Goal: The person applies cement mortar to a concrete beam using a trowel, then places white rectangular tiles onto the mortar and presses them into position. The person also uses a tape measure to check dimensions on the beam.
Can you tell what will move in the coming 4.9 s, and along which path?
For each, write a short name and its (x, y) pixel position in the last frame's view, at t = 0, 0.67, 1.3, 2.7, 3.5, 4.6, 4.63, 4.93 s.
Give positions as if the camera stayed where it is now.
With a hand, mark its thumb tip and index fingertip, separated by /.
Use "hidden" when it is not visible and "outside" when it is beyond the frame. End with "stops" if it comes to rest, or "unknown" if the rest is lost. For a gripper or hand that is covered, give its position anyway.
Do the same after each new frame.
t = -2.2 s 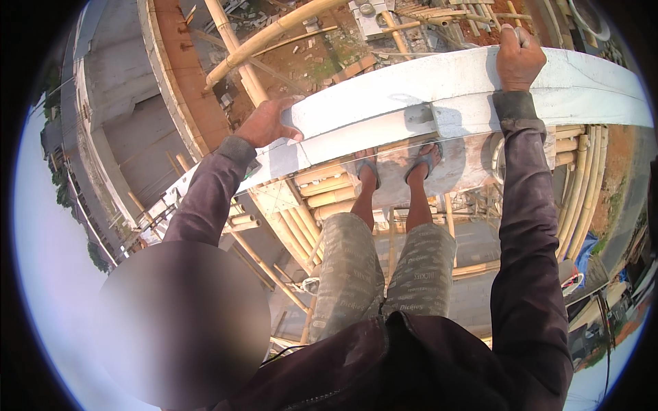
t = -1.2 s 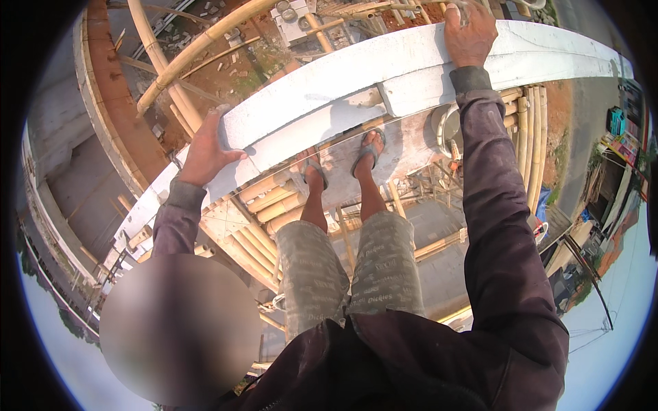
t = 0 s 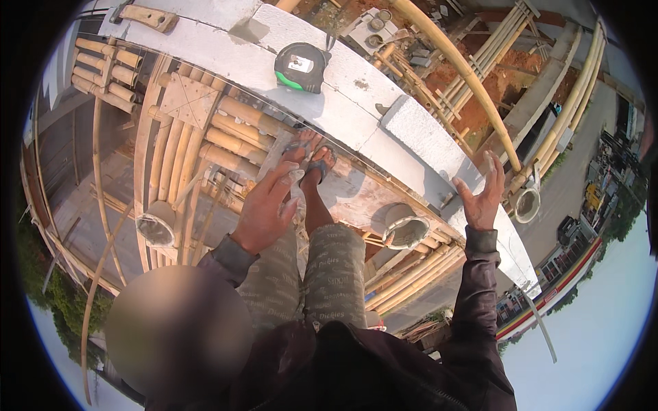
large white mortar bucket: (156, 226) (156, 226) (156, 226) (157, 229) (226, 253) (368, 223) (370, 222) (377, 211)
round-bladed trowel with wooden handle: (394, 236) (394, 236) (394, 236) (394, 236) (394, 236) (394, 236) (394, 236) (397, 224)
left hand: (294, 201)/(297, 174) (249, 222)/(241, 203) (231, 240)/(219, 229) (172, 213)/(174, 206) (229, 228)/(232, 223) (351, 218)/(357, 211) (355, 218)/(361, 210) (368, 213)/(373, 209)
right hand: (458, 182)/(488, 158) (429, 158)/(447, 122) (437, 159)/(453, 113) (168, 65)/(171, 57) (110, 168)/(109, 164) (362, 255)/(359, 256) (372, 253)/(369, 254) (384, 224)/(382, 225)

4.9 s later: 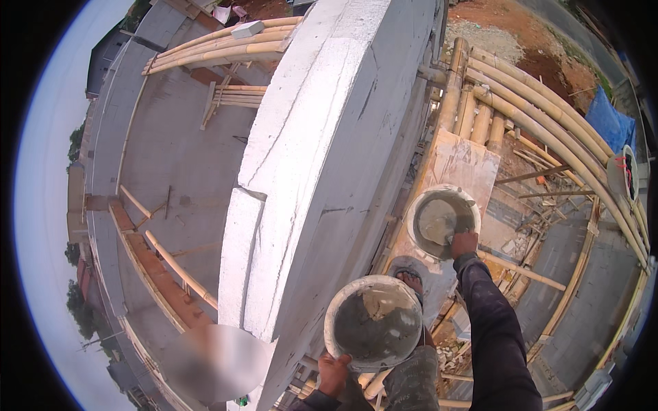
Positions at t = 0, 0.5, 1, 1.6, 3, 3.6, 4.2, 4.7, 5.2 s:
large white mortar bucket: (373, 323) (386, 296) (404, 280) (413, 295) (375, 328) (374, 332) stops
round-bladed trowel with wooden handle: (444, 226) (451, 227) (426, 284) (391, 312) (275, 159) (276, 130) (237, 193) (294, 77) (225, 189)
left hand: (348, 356)/(348, 348) (359, 333)/(359, 325) (374, 319)/(374, 309) (373, 335)/(376, 324) (360, 364)/(359, 355) (357, 369)/(357, 356) (356, 368)/(356, 356) (351, 368)/(351, 363) (354, 372)/(353, 357)
right hand: (452, 241)/(455, 240) (465, 254)/(469, 253) (450, 309)/(457, 303) (420, 337)/(424, 329) (362, 164)/(373, 138) (351, 155)/(378, 131) (296, 181)/(332, 201) (339, 81)/(368, 105) (282, 182)/(306, 205)

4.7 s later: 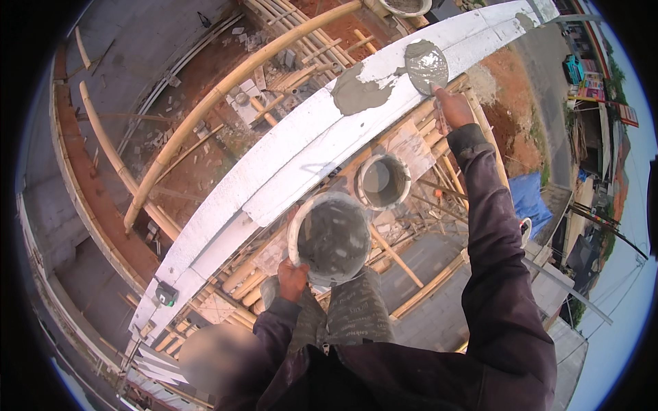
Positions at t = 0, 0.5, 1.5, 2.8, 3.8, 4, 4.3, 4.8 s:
large white mortar bucket: (330, 237) (332, 239) (325, 243) (328, 241) (327, 242) (326, 243) (326, 244) (351, 224)
round-bladed trowel with wooden handle: (428, 70) (361, 95) (416, 83) (423, 104) (400, 105) (368, 96) (432, 77) (368, 228)
left hand: (306, 265)/(306, 261) (309, 268)/(310, 255) (302, 269)/(303, 261) (302, 267)/(303, 262) (301, 268)/(303, 263) (300, 269)/(301, 265) (299, 269)/(299, 264) (321, 249)/(322, 242)
right hand: (435, 86)/(435, 106) (380, 113)/(381, 134) (430, 101)/(427, 121) (411, 149)/(420, 149) (403, 137)/(393, 150) (386, 118)/(380, 135) (436, 93)/(426, 105) (379, 257)/(386, 254)

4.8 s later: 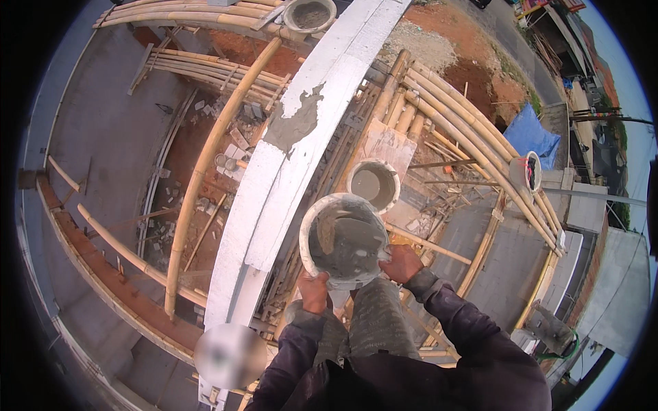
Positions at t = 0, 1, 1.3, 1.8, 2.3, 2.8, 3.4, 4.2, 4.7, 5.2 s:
large white mortar bucket: (344, 239) (326, 280) (306, 314) (293, 338) (289, 339) (283, 343) (289, 339) stops
round-bladed trowel with wooden handle: (359, 237) (337, 263) (321, 297) (295, 343) (273, 333) (282, 323) (270, 337) (207, 308) (202, 328) (204, 313)
left hand: (327, 272)/(325, 266) (324, 311)/(322, 304) (307, 341)/(305, 333) (299, 361)/(298, 355) (299, 360)/(297, 355) (296, 363)/(296, 358) (302, 360)/(303, 356) (305, 357)/(306, 355) (307, 354)/(309, 352) (309, 353)/(309, 350)
right hand: (380, 259)/(387, 253) (352, 280)/(365, 272) (338, 315)/(351, 307) (311, 353)/(317, 346) (293, 349)/(294, 348) (301, 333)/(303, 324) (284, 352)/(290, 347) (193, 304)/(189, 305) (184, 332)/(182, 330) (194, 315)/(190, 312)

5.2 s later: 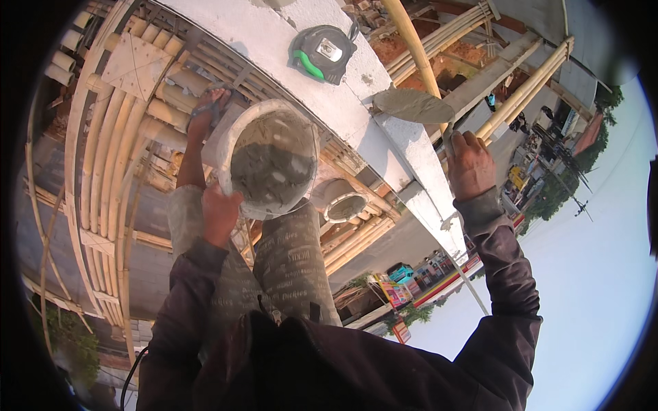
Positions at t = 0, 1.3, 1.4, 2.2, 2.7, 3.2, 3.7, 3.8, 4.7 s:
large white mortar bucket: (268, 159) (282, 161) (283, 162) (269, 163) (262, 158) (266, 166) (269, 162) (266, 158) (265, 157)
round-bladed trowel with wooden handle: (416, 107) (401, 99) (436, 93) (439, 112) (406, 126) (415, 109) (444, 163) (423, 168) (371, 146)
left hand: (237, 194)/(235, 189) (261, 195)/(258, 189) (259, 196)/(257, 190) (234, 195)/(229, 179) (222, 191)/(217, 174) (226, 195)/(223, 180) (227, 193)/(224, 178) (222, 190)/(219, 176) (202, 164)/(202, 152)
right hand: (455, 148)/(455, 136) (444, 147)/(445, 137) (469, 142)/(470, 140) (470, 171)/(472, 164) (413, 182)/(419, 174) (428, 163)/(428, 156) (445, 208)/(448, 205) (415, 221)/(418, 219) (367, 193)/(375, 187)

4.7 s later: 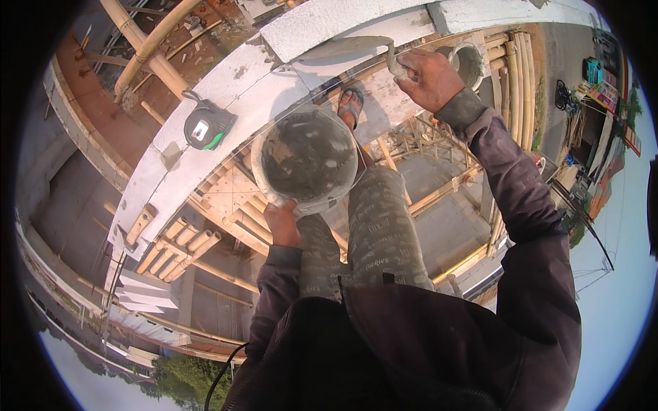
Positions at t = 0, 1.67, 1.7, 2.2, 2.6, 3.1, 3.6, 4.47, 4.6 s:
large white mortar bucket: (305, 160) (418, 98) stops
round-bladed trowel with wooden handle: (347, 48) (411, 107) stops
left hand: (294, 200)/(288, 193) (390, 130)/(395, 115) (367, 115)/(372, 97) (295, 45)/outside (298, 44)/outside (296, 43)/outside (296, 43)/(289, 0) stops
right hand: (400, 79)/(400, 63) (391, 126)/(395, 122) (386, 127)/(390, 123) (344, 71)/(343, 65) (345, 69)/(340, 63) (344, 68)/(339, 63) (341, 68)/(338, 61) (379, 65)/(393, 56) (435, 42)/(453, 34)

